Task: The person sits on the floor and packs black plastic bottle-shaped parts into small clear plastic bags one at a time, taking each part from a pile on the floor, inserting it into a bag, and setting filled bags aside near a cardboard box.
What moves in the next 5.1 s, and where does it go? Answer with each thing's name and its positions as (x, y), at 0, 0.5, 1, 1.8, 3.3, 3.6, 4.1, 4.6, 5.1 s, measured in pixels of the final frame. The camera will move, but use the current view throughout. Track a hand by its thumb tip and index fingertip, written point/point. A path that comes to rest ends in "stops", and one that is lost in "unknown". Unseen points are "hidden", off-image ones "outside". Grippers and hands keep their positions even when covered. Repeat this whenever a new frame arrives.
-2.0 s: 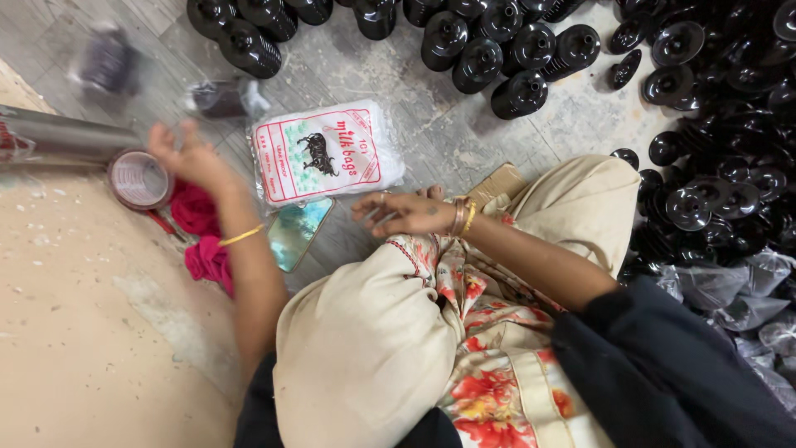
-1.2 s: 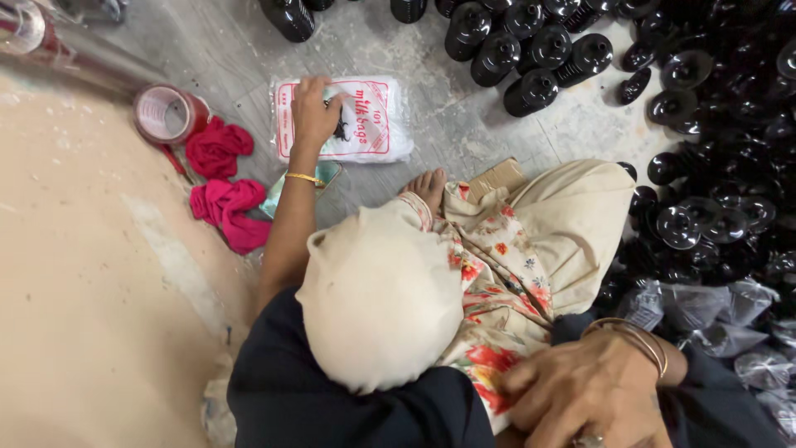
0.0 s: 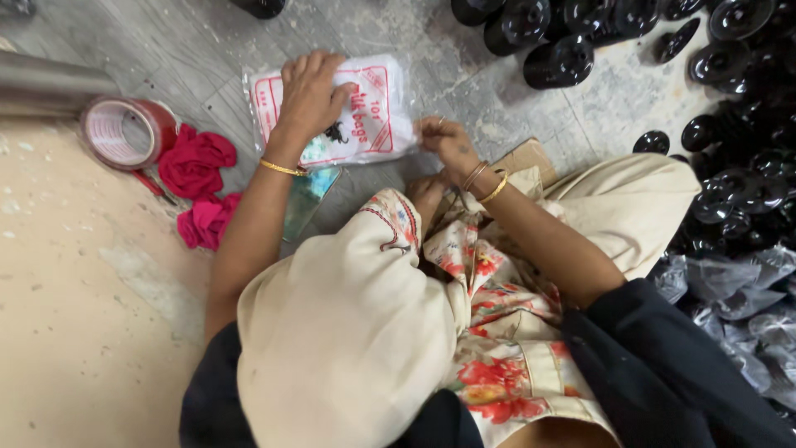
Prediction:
printed milk bags packet: (331, 112) (330, 128) (340, 127) (340, 157) stops
bunch of clear plastic bags: (405, 131) (400, 133) (438, 115) (524, 150) (512, 158) (520, 141) (495, 142) (513, 144) (485, 166)
stack of black plastic parts: (259, 6) (259, 6) (259, 6) (259, 6) (259, 6) outside outside (447, 88) hidden
left hand: (350, 88)/(340, 56) (368, 86)/(354, 51) (376, 106)/(371, 69) (488, 126)/(497, 109) (512, 128)/(494, 131) outside (303, 8)/outside (448, 92)/(447, 58) (494, 112)/(486, 106)
right hand: (416, 134)/(406, 126) (399, 128)/(398, 120) (471, 77)/(470, 82) (545, 122)/(535, 119) (550, 74)/(526, 93) (557, 91)/(551, 92) (556, 95)/(561, 97) (553, 99)/(568, 102) (503, 105)/(506, 110)

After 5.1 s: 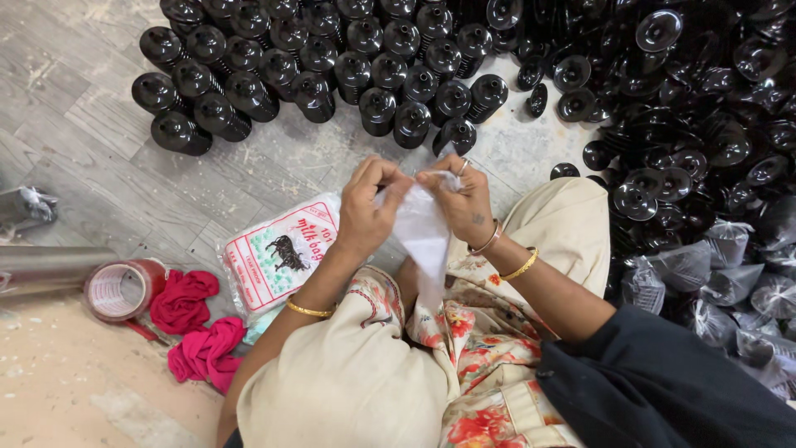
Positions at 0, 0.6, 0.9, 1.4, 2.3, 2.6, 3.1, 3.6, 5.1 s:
bunch of clear plastic bags: (423, 227) (421, 233) (421, 233) (427, 245) (445, 237) (445, 247) (474, 206) (509, 189) (465, 230)
stack of black plastic parts: hidden hidden hidden (375, 180) (375, 180) (382, 192) (378, 191) (390, 171) (409, 174)
small clear plastic bag: hidden hidden hidden hidden (381, 184) (386, 200) (386, 194) (396, 174) (421, 181)
left hand: (407, 182)/(400, 180) (412, 181)/(396, 183) (404, 175)/(391, 179) (423, 207)/(413, 197) (361, 164)/(356, 156) (368, 180)/(369, 175) (380, 195)/(381, 189) (375, 188)/(378, 165) (411, 199)/(424, 184)
right hand: (422, 179)/(427, 182) (428, 172)/(433, 168) (427, 172)/(431, 170) (429, 171)/(431, 181) (394, 161)/(403, 162) (395, 190)/(399, 186) (422, 189)/(422, 188) (450, 164)/(449, 166) (428, 200)/(439, 186)

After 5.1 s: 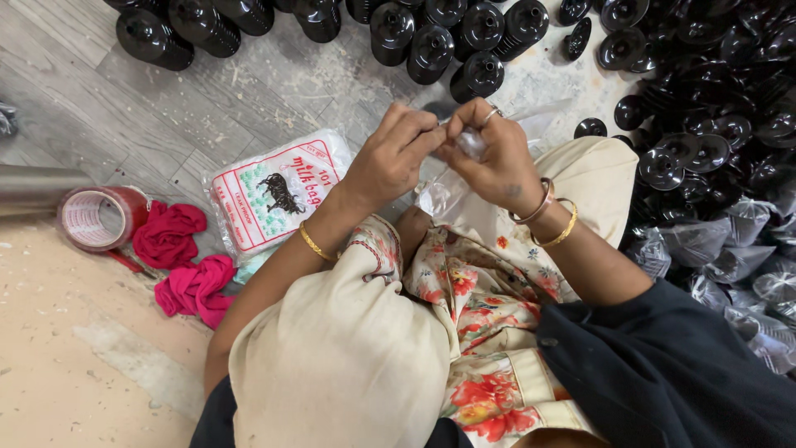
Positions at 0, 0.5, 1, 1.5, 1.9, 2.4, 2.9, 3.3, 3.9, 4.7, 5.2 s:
bunch of clear plastic bags: (479, 187) (561, 124) (556, 129) (456, 198) (472, 169) (445, 189) (465, 198) (462, 201) (450, 210) (457, 180) (464, 183)
stack of black plastic parts: (435, 122) (432, 116) (431, 124) (428, 126) (428, 114) (427, 120) (413, 121) (424, 142) (393, 131) (50, 53) hidden
stack of black plastic parts: (204, 26) (204, 26) (204, 26) (204, 26) (204, 26) (204, 26) (204, 26) (204, 26) (204, 26) (204, 26) (223, 41)
small clear plastic bag: (437, 126) (435, 117) (435, 126) (429, 125) (432, 114) (428, 117) (430, 111) (439, 134) (409, 120) (55, 54) hidden
left hand: (423, 146)/(440, 130) (431, 165)/(438, 147) (443, 170)/(438, 158) (433, 157)/(431, 146) (422, 164)/(429, 145) (428, 143)/(431, 134) (430, 166)/(440, 134) (428, 168)/(442, 136) (434, 162)/(430, 153) (44, 68)/(42, 84) unknown
right hand: (441, 149)/(456, 133) (452, 139)/(451, 123) (461, 144)/(450, 134) (454, 146)/(456, 141) (477, 108)/(477, 109) (448, 146)/(447, 143) (451, 149)/(473, 104) (451, 154)/(479, 102) (451, 153)/(445, 149) (470, 133)/(466, 113) (478, 125)/(477, 119)

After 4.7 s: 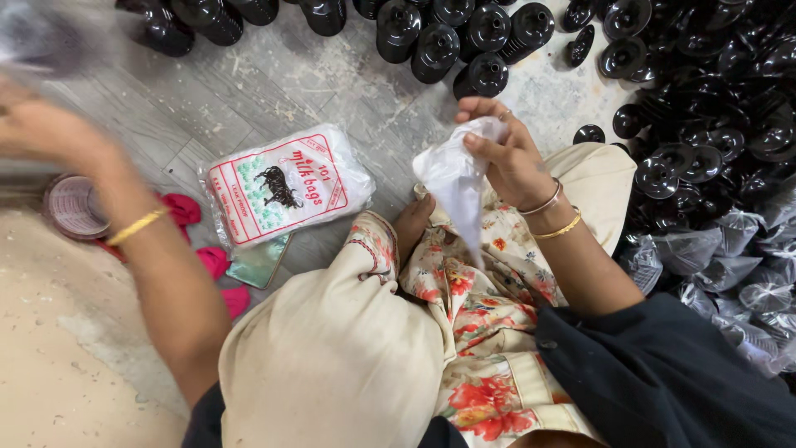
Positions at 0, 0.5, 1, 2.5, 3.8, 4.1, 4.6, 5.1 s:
bunch of clear plastic bags: (456, 180) (464, 183) (457, 193) (451, 187) (449, 225) (442, 179) (447, 184) (561, 137)
stack of black plastic parts: (209, 17) (227, 31) (236, 39) (402, 110) (402, 110) (402, 110) (425, 166) (426, 130)
small clear plastic bag: hidden hidden hidden hidden (413, 197) (397, 131) (412, 160) (414, 129)
right hand: (471, 134)/(469, 113) (480, 126)/(479, 120) (462, 136)/(471, 123) (465, 119)/(488, 116) (445, 150)/(458, 147) (412, 102)/(422, 91) (413, 99)/(411, 104) (468, 139)/(444, 116)

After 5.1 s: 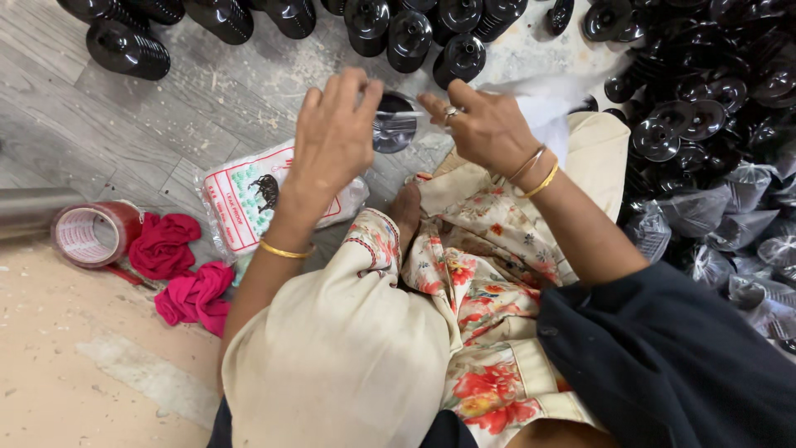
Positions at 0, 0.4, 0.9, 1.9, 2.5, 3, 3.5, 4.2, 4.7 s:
bunch of clear plastic bags: (547, 109) (557, 125) (554, 122) (460, 216) (426, 233) (440, 224) (467, 138) (408, 218) (463, 133)
stack of black plastic parts: (391, 122) (399, 145) (413, 141) (414, 117) (430, 163) (462, 130) (453, 126) (456, 127) (467, 125)
small clear plastic bag: (396, 121) (405, 145) (415, 139) (400, 125) (377, 169) (399, 140) (393, 136) (391, 137) (406, 136)
left hand: (365, 118)/(375, 90) (374, 142)/(393, 128) (385, 142)/(385, 117) (409, 161)/(429, 151) (376, 149)/(388, 142) (376, 153)/(389, 145) (379, 157)/(390, 146) (379, 155)/(386, 146) (379, 156)/(383, 150)
right hand: (452, 123)/(424, 103) (464, 128)/(444, 119) (476, 131)/(459, 125) (430, 141)/(426, 146) (384, 159)/(385, 166) (391, 167)/(392, 162) (399, 169)/(392, 145) (393, 164)/(387, 138) (407, 175)/(385, 144)

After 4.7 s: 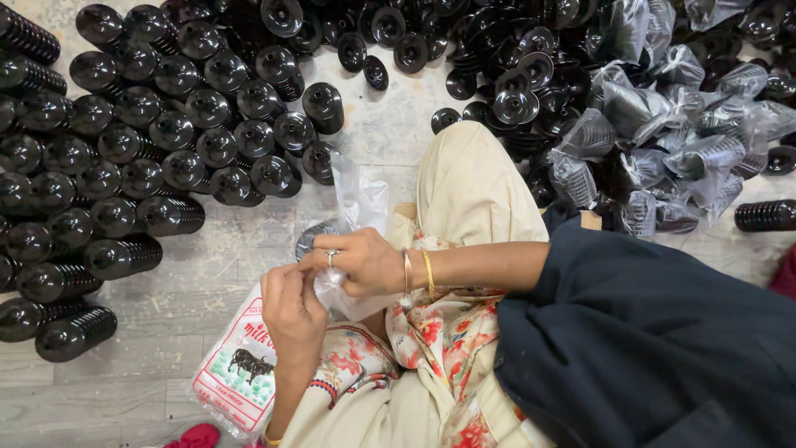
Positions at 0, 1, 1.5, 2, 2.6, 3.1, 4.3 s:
bunch of clear plastic bags: (361, 212) (377, 252) (383, 269) (371, 277) (373, 271) (378, 262) (354, 265)
stack of black plastic parts: (318, 245) (322, 225) (319, 229) (312, 241) (327, 276) (304, 241) (297, 245)
small clear plastic bag: (318, 246) (323, 227) (320, 231) (313, 242) (327, 270) (308, 244) (302, 248)
left hand: (309, 275)/(308, 270) (314, 272)/(312, 256) (328, 265)/(326, 254) (326, 249)/(319, 247) (316, 256)/(312, 252) (297, 256)/(290, 254) (293, 251)/(285, 254)
right hand: (342, 272)/(304, 266) (343, 212)/(336, 210) (341, 216)/(343, 215) (342, 236)/(342, 235) (340, 252)/(334, 216) (335, 239)/(321, 218) (337, 228)/(321, 226)

